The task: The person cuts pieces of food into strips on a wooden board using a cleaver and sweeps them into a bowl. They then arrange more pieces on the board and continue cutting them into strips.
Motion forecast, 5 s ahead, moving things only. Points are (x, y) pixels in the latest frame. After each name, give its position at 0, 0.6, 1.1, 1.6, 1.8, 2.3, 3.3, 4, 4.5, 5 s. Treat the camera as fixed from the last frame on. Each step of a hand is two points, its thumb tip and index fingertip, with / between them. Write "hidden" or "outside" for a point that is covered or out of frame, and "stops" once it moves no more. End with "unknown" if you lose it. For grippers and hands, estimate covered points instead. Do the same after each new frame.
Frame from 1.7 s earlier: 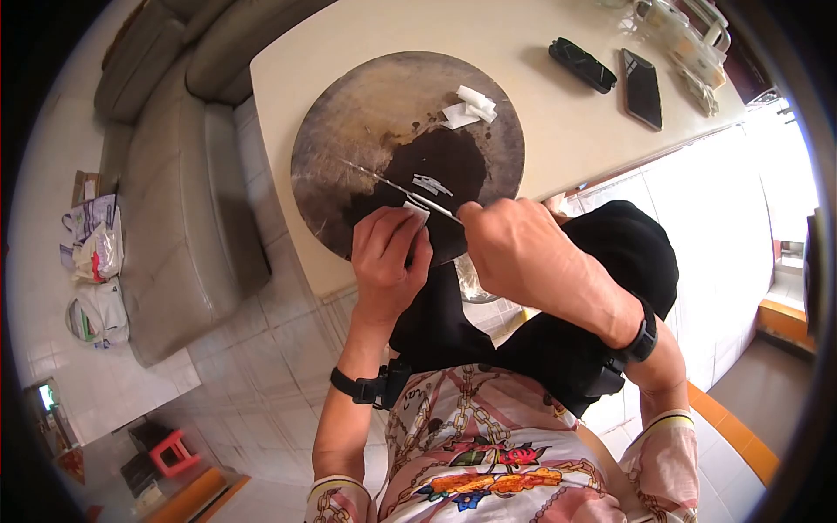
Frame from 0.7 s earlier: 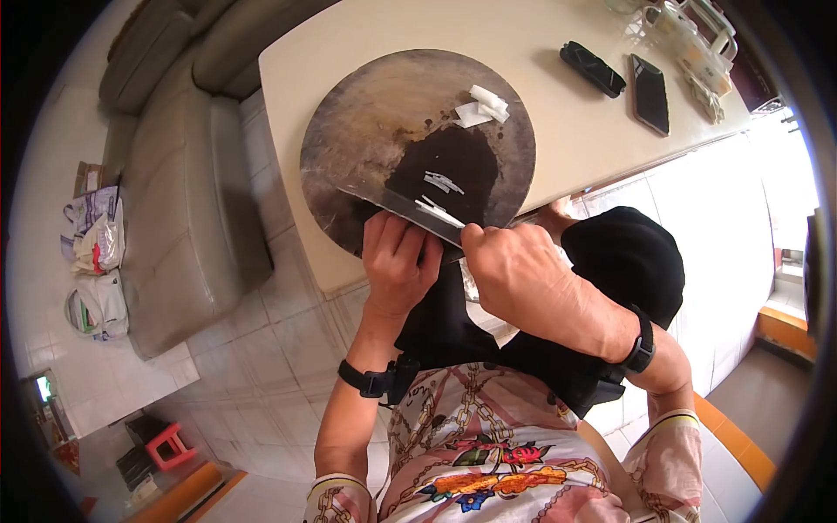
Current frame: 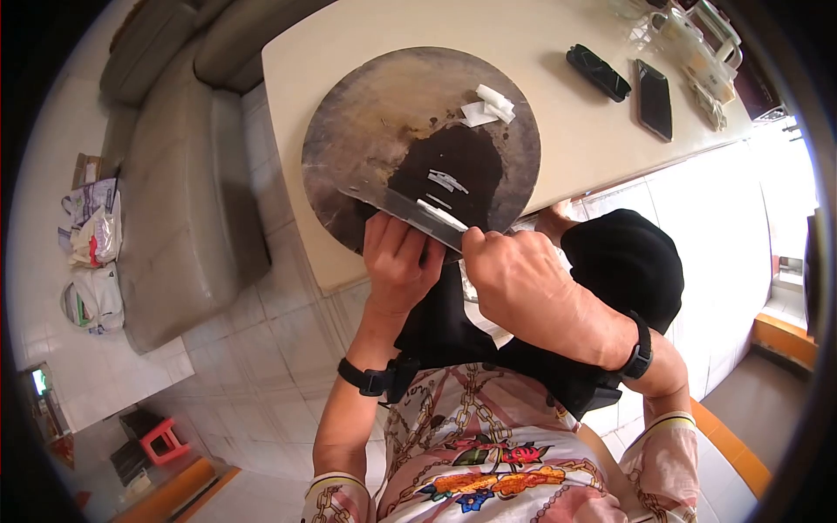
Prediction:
steel cleaver with black handle: (405, 209) (392, 208) (396, 205) (408, 208) (411, 223) (411, 219) (383, 183) (412, 220) (420, 215) (396, 184)
thin white food strips: (441, 214) (434, 213) (416, 216) (385, 229) (395, 252) (386, 256) (378, 230) (378, 230) (381, 239) (378, 258)
left hand: (433, 233)/(430, 222) (435, 234)/(430, 221) (428, 236)/(425, 227) (425, 244)/(421, 230) (426, 246)/(421, 232) (423, 245)/(418, 234) (421, 246)/(417, 235) (422, 245)/(418, 235) (424, 245)/(420, 234) (419, 258)/(413, 245)
right hand: (493, 271)/(490, 263) (481, 270)/(476, 259) (477, 264)/(477, 258) (463, 245)/(463, 239) (470, 264)/(470, 262) (470, 263)/(468, 251) (448, 239)/(452, 233) (471, 267)/(472, 261) (465, 256)/(473, 252) (461, 244)/(469, 240)

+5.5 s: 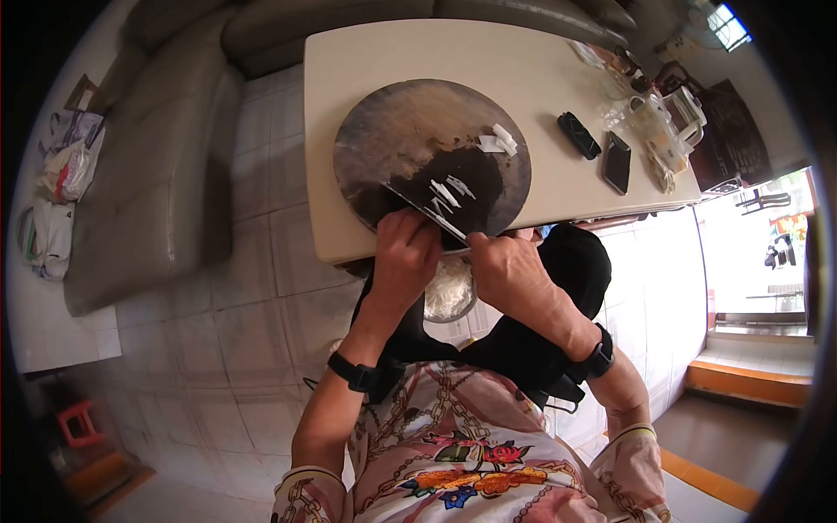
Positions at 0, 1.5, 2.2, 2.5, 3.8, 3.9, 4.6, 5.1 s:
steel cleaver with black handle: (426, 211) (412, 198) (436, 213) (444, 222) (423, 223) (415, 221) (409, 222) (405, 226)
left hand: (433, 239)/(436, 227) (432, 246)/(435, 230) (430, 242)/(435, 227) (430, 243)/(435, 227) (427, 246)/(430, 233) (426, 247)/(429, 234) (422, 254)/(429, 238) (416, 256)/(424, 241)
right hand: (481, 258)/(481, 256) (461, 248)/(462, 241) (469, 242)/(472, 240) (480, 255)/(486, 256) (485, 265)/(481, 257) (476, 267)/(476, 260) (462, 268)/(465, 259) (475, 278)/(475, 272)

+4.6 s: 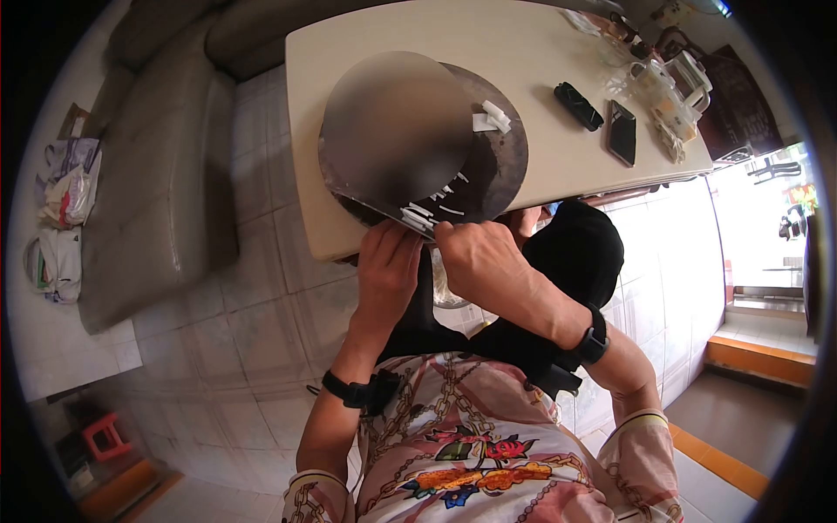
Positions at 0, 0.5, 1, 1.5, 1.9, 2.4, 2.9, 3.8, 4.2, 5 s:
steel cleaver with black handle: (395, 214) (392, 218) (391, 222) (388, 218) (389, 211) (386, 212) (410, 211) (388, 212) (394, 204) (376, 204)
left hand: (415, 245)/(419, 228) (409, 247)/(414, 232) (408, 249)/(414, 234) (407, 250)/(411, 234) (407, 252)/(412, 234) (406, 253)/(411, 235) (402, 244)/(408, 222) (399, 250)/(407, 222) stops
right hand: (455, 257)/(457, 248) (469, 268)/(469, 261) (462, 268)/(464, 260) (462, 265)/(460, 256) (453, 255)/(452, 248) (461, 263)/(460, 256) (464, 246)/(464, 243) (463, 254)/(464, 249) (460, 245)/(463, 240) (444, 244)/(442, 237)

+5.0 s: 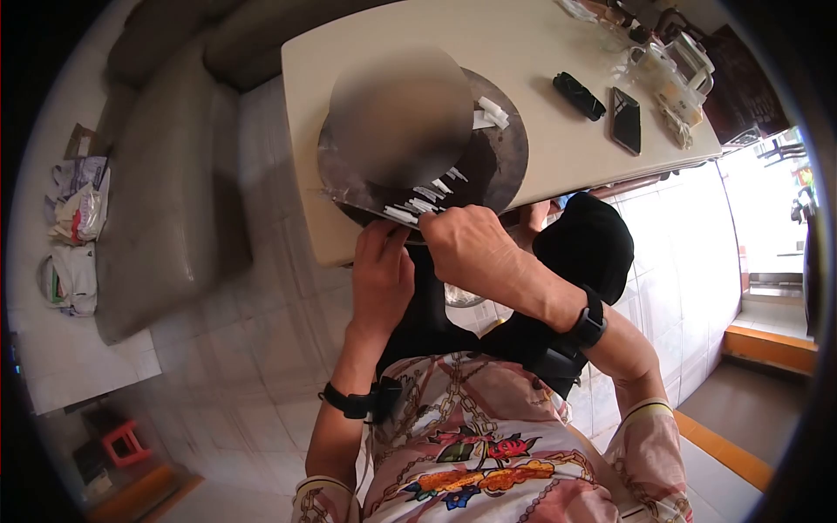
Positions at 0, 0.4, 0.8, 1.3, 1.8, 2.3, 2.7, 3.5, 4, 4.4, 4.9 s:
steel cleaver with black handle: (373, 209) (436, 168) (469, 146) (491, 176) (451, 226) (475, 265) (508, 259) (592, 208) (626, 200) (609, 196) (622, 208)
thin white food strips: (413, 208) (421, 202) (430, 195) (430, 195) (408, 241) (434, 270) (463, 279) hidden hidden hidden hidden
left hand: (401, 254)/(406, 228) (364, 177)/(391, 161) (383, 191)/(406, 179) (368, 247)/(381, 242) (376, 232)/(389, 234) (417, 250)/(414, 243) (445, 261)/(444, 252) (459, 266)/(456, 264) (469, 287)/(466, 280) (442, 276)/(433, 266) (451, 272)/(447, 267)
right hand: (442, 246)/(441, 239) (466, 207)/(476, 228) (493, 196)/(500, 221) (534, 219)/(542, 236) (511, 259)/(525, 269) (525, 298)/(543, 315) (549, 310)/(561, 328) (596, 264)/(592, 280) (632, 247)/(620, 246) (628, 247)/(623, 241) (631, 262)/(629, 245)

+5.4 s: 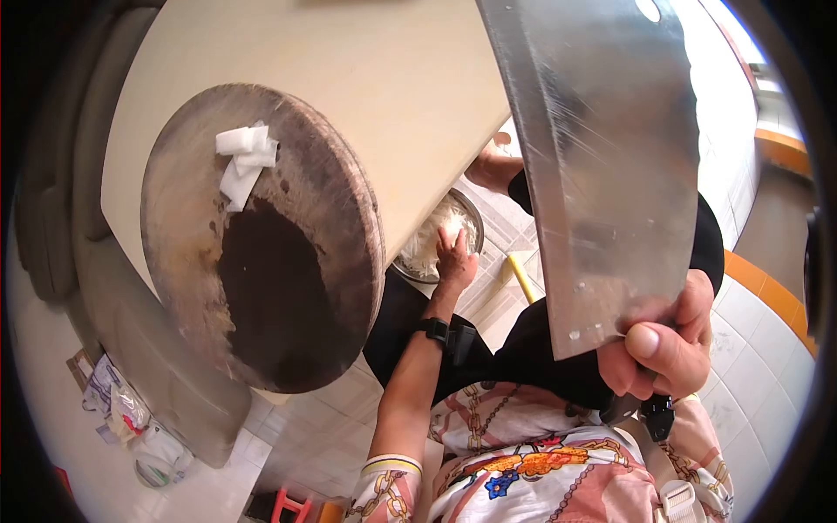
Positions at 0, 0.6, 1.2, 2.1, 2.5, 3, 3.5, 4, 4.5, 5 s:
steel cleaver with black handle: (604, 163) (564, 196) (489, 330) (622, 362) (503, 417) (461, 430) (425, 420) (397, 412) (359, 412) (373, 415)
bunch of white food slices: (246, 158) (246, 158) (246, 158) (246, 158) hidden hidden hidden (295, 322) (295, 363) (298, 368)
left hand: (474, 258)/(459, 228) (433, 253)/(425, 241) (421, 256)/(410, 246) (453, 384)/(449, 334) (253, 175)/(240, 123) (292, 233)/(267, 187) (296, 222)/(272, 207) (314, 340)/(290, 324) (307, 367)/(267, 356) (299, 383)/(272, 373)
right hand: (650, 349)/(636, 328) (613, 342)/(590, 343) (542, 420)/(532, 411) (596, 447)/(579, 448) (525, 469)/(522, 457) (505, 470)/(502, 459) (478, 469)/(479, 458) (487, 470)/(490, 462) (467, 474)/(477, 472) (473, 474)/(482, 469)

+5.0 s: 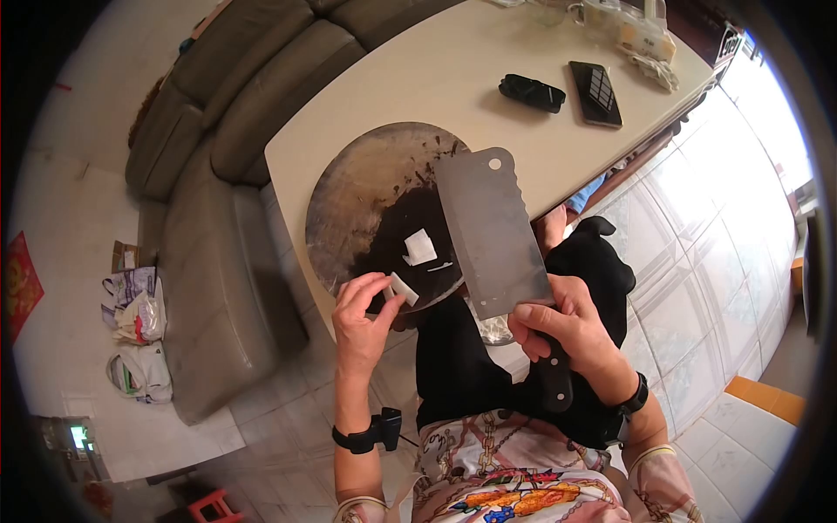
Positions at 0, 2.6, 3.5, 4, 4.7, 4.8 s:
steel cleaver with black handle: (492, 233) (502, 233) (504, 234) stops
square white food slice: (420, 247) (420, 247) (420, 247) (425, 250) (407, 232) (399, 229)
left hand: (397, 300)/(389, 278) (407, 218)/(407, 193) (429, 217)/(428, 200) (420, 247)/(410, 223) (394, 232)/(393, 217) (389, 229)/(389, 216)

